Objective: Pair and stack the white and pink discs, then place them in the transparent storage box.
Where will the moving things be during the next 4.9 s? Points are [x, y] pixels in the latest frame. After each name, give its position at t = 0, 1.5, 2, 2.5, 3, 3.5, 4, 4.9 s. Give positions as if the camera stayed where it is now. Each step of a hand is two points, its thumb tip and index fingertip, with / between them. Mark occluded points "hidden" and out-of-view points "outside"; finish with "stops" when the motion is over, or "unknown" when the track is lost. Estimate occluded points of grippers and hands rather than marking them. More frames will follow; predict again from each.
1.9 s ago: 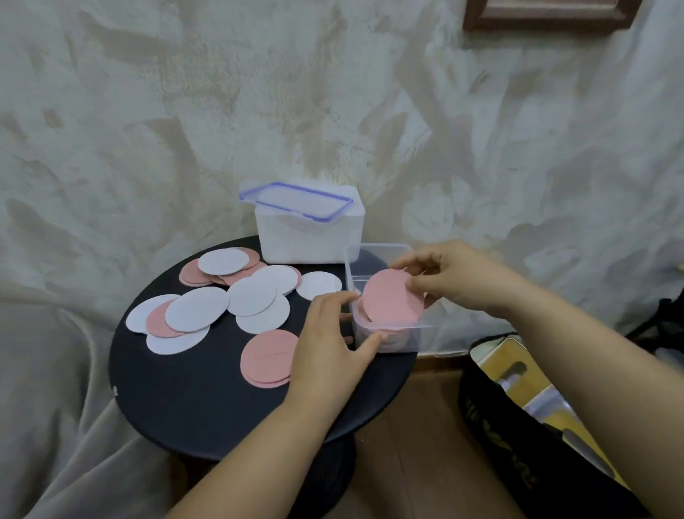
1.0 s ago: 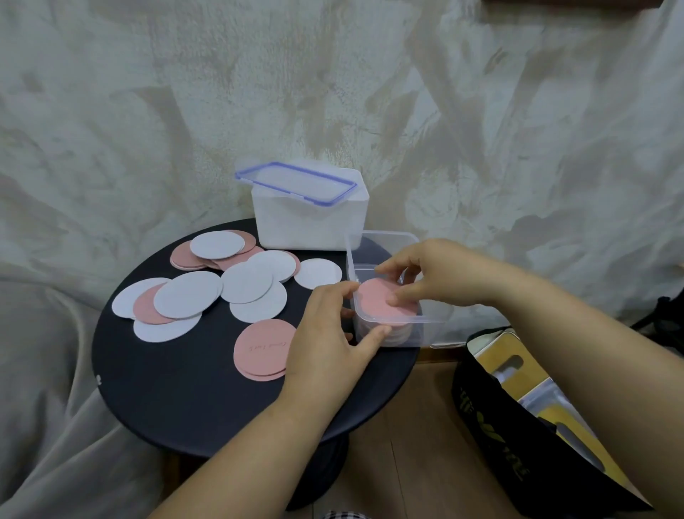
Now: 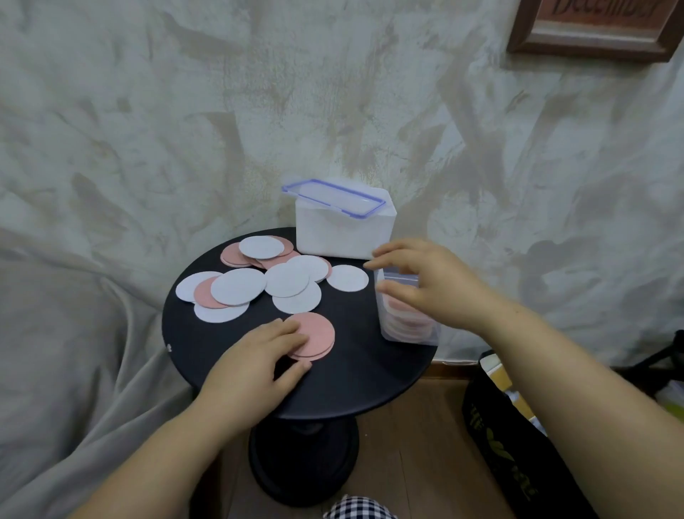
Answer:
pair of pink discs: [309, 336] [253, 337] [226, 322] [251, 339] [297, 351] [310, 327] [307, 333] hidden
white disc: [297, 299] [297, 299] [292, 321] [296, 390] [325, 357] [310, 349] [306, 355] [405, 301]
left hand: [309, 356]/[311, 321] [232, 350]/[233, 345] [214, 333]/[208, 332] [236, 348]/[238, 344] [299, 369]/[302, 354] [292, 356]/[290, 303] [283, 354]/[288, 335] [369, 313]/[367, 293]
right hand: [374, 281]/[361, 263] [280, 345]/[293, 352] [292, 360]/[293, 324] [292, 422]/[296, 396] [337, 329]/[336, 327] [328, 345]/[327, 303] [331, 349]/[321, 332] [427, 290]/[420, 271]

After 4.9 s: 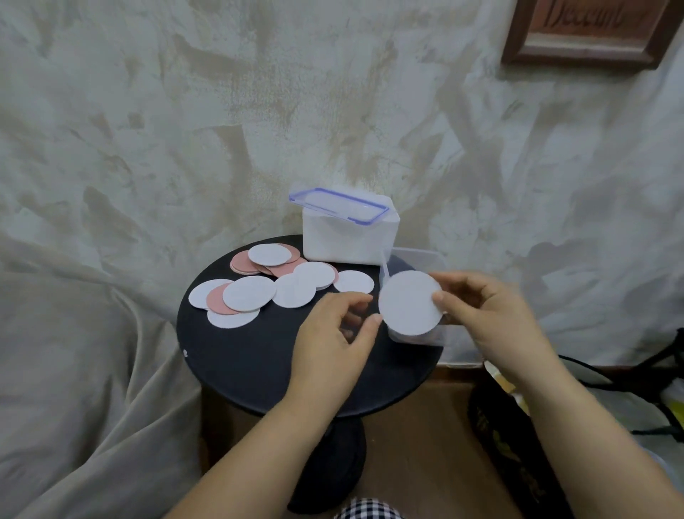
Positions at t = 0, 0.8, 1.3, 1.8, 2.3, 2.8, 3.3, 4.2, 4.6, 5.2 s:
white disc: [249, 293] [249, 293] [249, 293] [249, 293] [249, 293] [252, 289] [281, 327] [266, 335] [298, 365] [195, 389]
white disc: hidden hidden hidden hidden hidden hidden [286, 345] [264, 370] [264, 370] [280, 388]
white disc: [293, 290] [293, 290] [293, 290] [293, 290] [293, 290] [289, 291] [330, 323] [335, 379] [318, 368] [199, 370]
left hand: [377, 315]/[375, 296] [412, 323]/[401, 292] [411, 324]/[399, 292] [410, 324]/[399, 291] [320, 317]/[327, 298] [269, 312]/[266, 287] [292, 361]/[297, 364] [247, 333]/[258, 325] [279, 363]/[289, 354] [172, 378]/[174, 377]
right hand: [433, 293]/[426, 274] [436, 284]/[420, 279] [427, 287]/[411, 284] [415, 301]/[413, 295] [382, 270]/[371, 254] [283, 319]/[284, 288] [323, 351]/[319, 317] [340, 409]/[336, 393] [325, 345]/[324, 340] [279, 430]/[283, 380]

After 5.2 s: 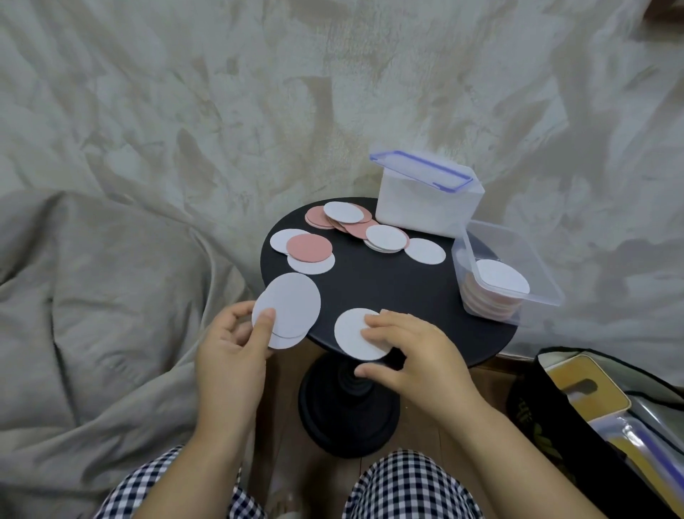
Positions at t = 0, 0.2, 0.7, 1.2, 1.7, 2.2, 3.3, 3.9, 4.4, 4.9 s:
transparent storage box: [502, 272] [502, 272] [502, 272] [502, 272] [502, 272] [502, 272] [502, 272] [514, 272] stops
white disc: [281, 321] [288, 324] [388, 338] [406, 305] [403, 306] [403, 310] [551, 272] [512, 267] [501, 276] [500, 279]
white disc: [362, 333] [375, 328] [410, 320] [409, 304] [406, 305] [407, 309] [561, 269] [519, 265] [506, 274] [505, 277]
white disc: [290, 304] [298, 306] [396, 308] [406, 304] [402, 304] [402, 308] [548, 272] [509, 268] [499, 277] [498, 279]
left hand: [267, 306]/[269, 306] [277, 308]/[278, 307] [388, 322]/[384, 311] [388, 301]/[406, 286] [381, 302]/[393, 274] [377, 308]/[386, 290] [488, 299]/[481, 256] [493, 297]/[485, 263] [498, 297]/[498, 263] [497, 300]/[490, 264]
right hand: [353, 371]/[358, 328] [386, 336]/[378, 337] [423, 295]/[424, 292] [405, 310]/[414, 277] [419, 308]/[422, 276] [427, 314]/[426, 283] [578, 270]/[582, 253] [534, 260]/[526, 249] [523, 268]/[508, 260] [506, 279]/[509, 268]

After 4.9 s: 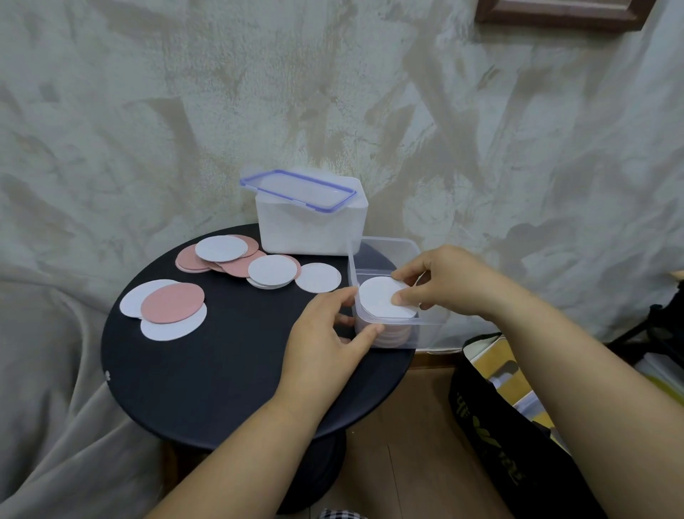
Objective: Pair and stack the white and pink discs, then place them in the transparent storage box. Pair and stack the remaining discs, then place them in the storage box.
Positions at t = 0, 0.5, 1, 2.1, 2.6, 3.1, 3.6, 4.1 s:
transparent storage box: [392, 293] [392, 293] [394, 293] [373, 307] [375, 318] [383, 328] [396, 319] [386, 293]
white disc: [387, 297] [387, 298] [386, 297] [346, 298] [336, 294] [352, 289] [388, 276] [384, 257]
left hand: [381, 325]/[368, 287] [380, 325]/[369, 287] [373, 325]/[368, 290] [368, 340]/[327, 287] [336, 350]/[316, 303] [341, 348]/[322, 303] [403, 363]/[361, 295] [358, 321]/[352, 278]
right hand: [390, 298]/[396, 283] [392, 285]/[390, 266] [415, 298]/[415, 269] [432, 285]/[443, 261] [428, 310]/[442, 276] [446, 314]/[453, 274] [417, 360]/[449, 300] [395, 320]/[424, 276]

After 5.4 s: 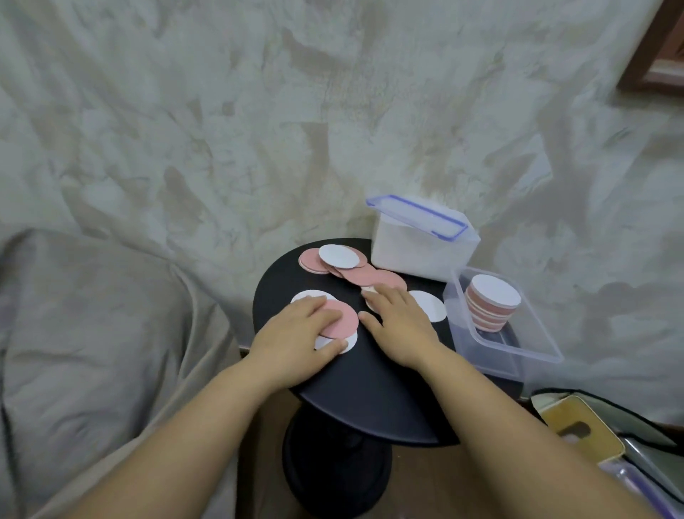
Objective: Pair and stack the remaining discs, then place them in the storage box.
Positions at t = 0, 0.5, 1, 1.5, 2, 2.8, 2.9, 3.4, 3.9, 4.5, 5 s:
pink disc: [336, 319] [336, 330] [330, 333] [335, 337] [345, 347] [382, 411] [376, 405] [342, 399] [348, 398] [404, 382] [433, 387]
white disc: [310, 299] [310, 306] [305, 310] [304, 310] [313, 319] stops
white disc: [338, 342] [339, 354] [337, 357] [340, 355] [327, 347] stops
white disc: [372, 296] [381, 314] [381, 314] [432, 389] [408, 384] [406, 394] [399, 389] [363, 376] [369, 373] [418, 376] [418, 384]
white disc: [427, 306] [427, 306] [427, 306] [427, 306] [427, 306] [427, 306] [427, 306] [444, 379] [440, 411] [428, 383] [419, 386]
pile of pink and white discs: [337, 258] [329, 257] [348, 289] [362, 301] stops
pink disc: [385, 280] [403, 297] [423, 315] [394, 348] stops
left hand: [345, 334]/[343, 304] [342, 349]/[345, 311] [338, 349]/[340, 316] [340, 346]/[334, 313] [341, 352]/[346, 351] [379, 390]/[385, 375] [374, 387]/[377, 371] [341, 376]/[341, 366] [348, 374]/[346, 364] [399, 379]/[403, 344] [401, 394]/[397, 337]
right hand: [360, 310]/[363, 287] [321, 259]/[331, 236] [344, 304]/[343, 274] [406, 398]/[404, 356] [398, 438]/[396, 361] [421, 382]/[432, 383] [423, 381]/[432, 374] [423, 418]/[433, 373] [457, 423]/[453, 416] [445, 371]/[448, 335] [440, 387]/[441, 341]

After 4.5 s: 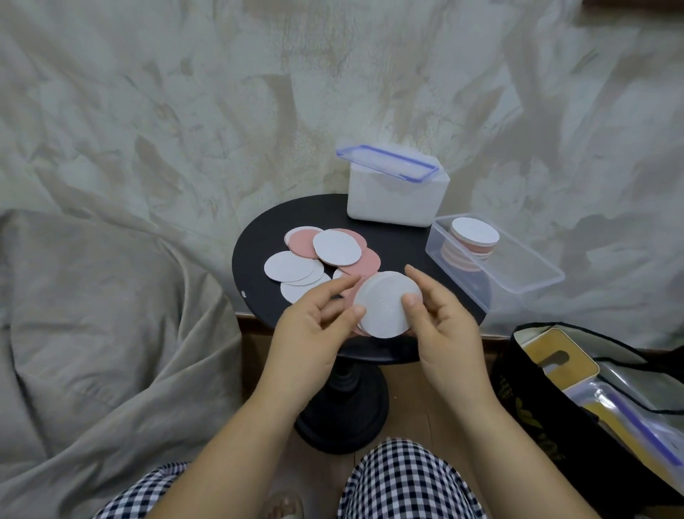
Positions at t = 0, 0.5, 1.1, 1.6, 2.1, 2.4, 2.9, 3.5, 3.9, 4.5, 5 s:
transparent storage box: [491, 260] [491, 260] [491, 260] [491, 260] [493, 257] [482, 266] [463, 268] [460, 268] [453, 265] [453, 263] [458, 261]
pink disc: [357, 300] [382, 305] [382, 306] [416, 297] [570, 303] [559, 301] [494, 253] [442, 291] [439, 296] [438, 299] hidden
white disc: [381, 302] [381, 310] [382, 312] [414, 301] [567, 308] [556, 303] [492, 253] [442, 292] [439, 297] [438, 300] hidden
white disc: [389, 306] [381, 311] [381, 313] [413, 303] [566, 308] [555, 303] [493, 253] [442, 291] [439, 296] [438, 298] [444, 285]
left hand: [361, 304]/[363, 273] [365, 318]/[359, 270] [352, 316]/[360, 295] [374, 303]/[374, 277] [517, 298]/[513, 272] [483, 294]/[474, 288] [441, 293]/[424, 242] [433, 302]/[422, 252] [433, 302]/[426, 253] [434, 300]/[424, 250] [380, 270]/[383, 253]
right hand: [404, 295]/[405, 263] [402, 310]/[401, 270] [403, 314]/[399, 288] [438, 302]/[439, 277] [593, 311]/[607, 284] [583, 309]/[593, 283] [515, 242]/[504, 224] [443, 270]/[431, 268] [440, 274]/[426, 269] [441, 276]/[418, 268] [432, 250]/[422, 240]

